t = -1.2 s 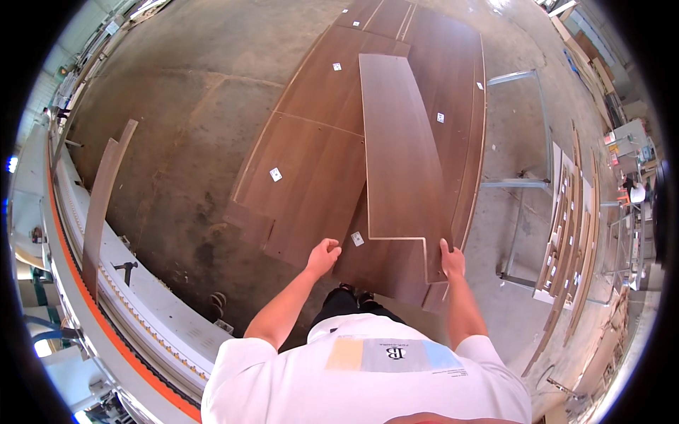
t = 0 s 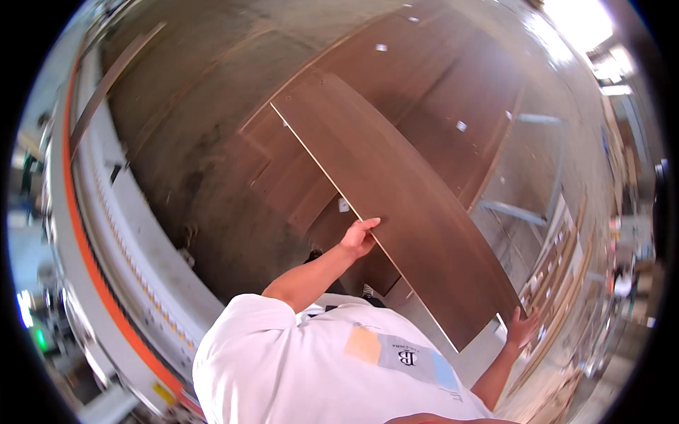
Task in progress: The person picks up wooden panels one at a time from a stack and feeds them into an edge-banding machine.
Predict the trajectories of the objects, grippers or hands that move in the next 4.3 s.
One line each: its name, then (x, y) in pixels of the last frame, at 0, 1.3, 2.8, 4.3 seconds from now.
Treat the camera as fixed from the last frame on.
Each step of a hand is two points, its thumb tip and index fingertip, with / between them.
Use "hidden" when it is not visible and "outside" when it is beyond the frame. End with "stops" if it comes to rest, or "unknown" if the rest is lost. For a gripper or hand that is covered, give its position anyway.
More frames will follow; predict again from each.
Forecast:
long brown notched wooden panel: (401, 207) (288, 355) (220, 331) hidden
left hand: (377, 220)/(383, 214) (319, 369)/(312, 361) (330, 384)/(323, 380) (459, 406)/(458, 404)
right hand: (517, 309)/(533, 306) (401, 238)/(399, 237) (300, 263)/(299, 251) outside

